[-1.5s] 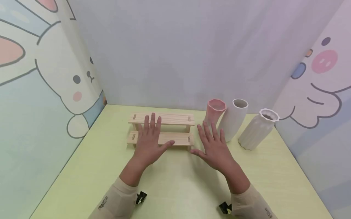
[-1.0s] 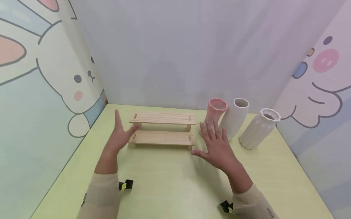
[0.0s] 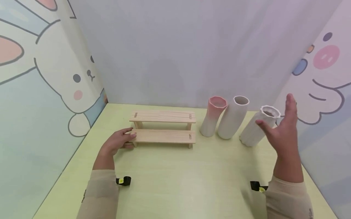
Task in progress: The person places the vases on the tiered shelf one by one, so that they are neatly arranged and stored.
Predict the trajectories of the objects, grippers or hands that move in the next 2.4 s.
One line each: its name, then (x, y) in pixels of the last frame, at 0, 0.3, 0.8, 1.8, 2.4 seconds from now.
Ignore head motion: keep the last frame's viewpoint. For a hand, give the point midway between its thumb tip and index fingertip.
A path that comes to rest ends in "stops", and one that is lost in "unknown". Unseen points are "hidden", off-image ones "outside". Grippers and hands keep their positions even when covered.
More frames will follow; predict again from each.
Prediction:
right hand: (276, 108) (284, 106) (276, 109) (270, 111) (271, 114)

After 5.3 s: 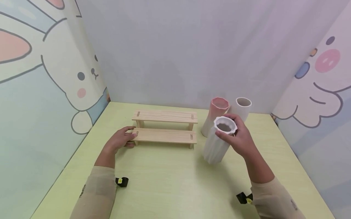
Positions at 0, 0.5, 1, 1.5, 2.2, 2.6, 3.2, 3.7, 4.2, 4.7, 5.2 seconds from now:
white ribbed vase: (218, 141) (215, 136) (210, 130) (206, 127) (201, 123) (198, 121) (193, 120) (189, 119) (185, 118) (180, 118) (176, 117)
right hand: (222, 125) (218, 119) (213, 112) (209, 108) (202, 105) (199, 103) (194, 101) (189, 100) (184, 99) (178, 98) (173, 98)

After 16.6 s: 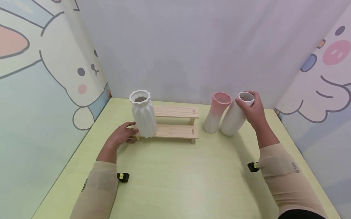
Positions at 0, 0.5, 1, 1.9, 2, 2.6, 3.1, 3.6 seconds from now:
smooth white vase: (236, 115) (238, 116) (239, 119) (232, 123) (230, 123) (218, 117) (209, 113) (202, 111)
right hand: (243, 95) (247, 97) (249, 99) (239, 103) (237, 102) (223, 95) (214, 89) (204, 86)

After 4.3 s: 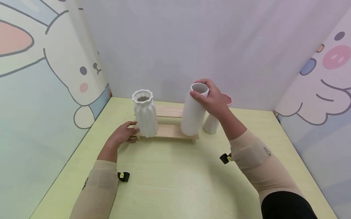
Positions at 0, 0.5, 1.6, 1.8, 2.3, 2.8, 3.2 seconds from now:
smooth white vase: (194, 110) (189, 111) stops
right hand: (194, 88) (188, 89) (184, 94) (184, 94) (185, 93) (185, 93) (189, 89)

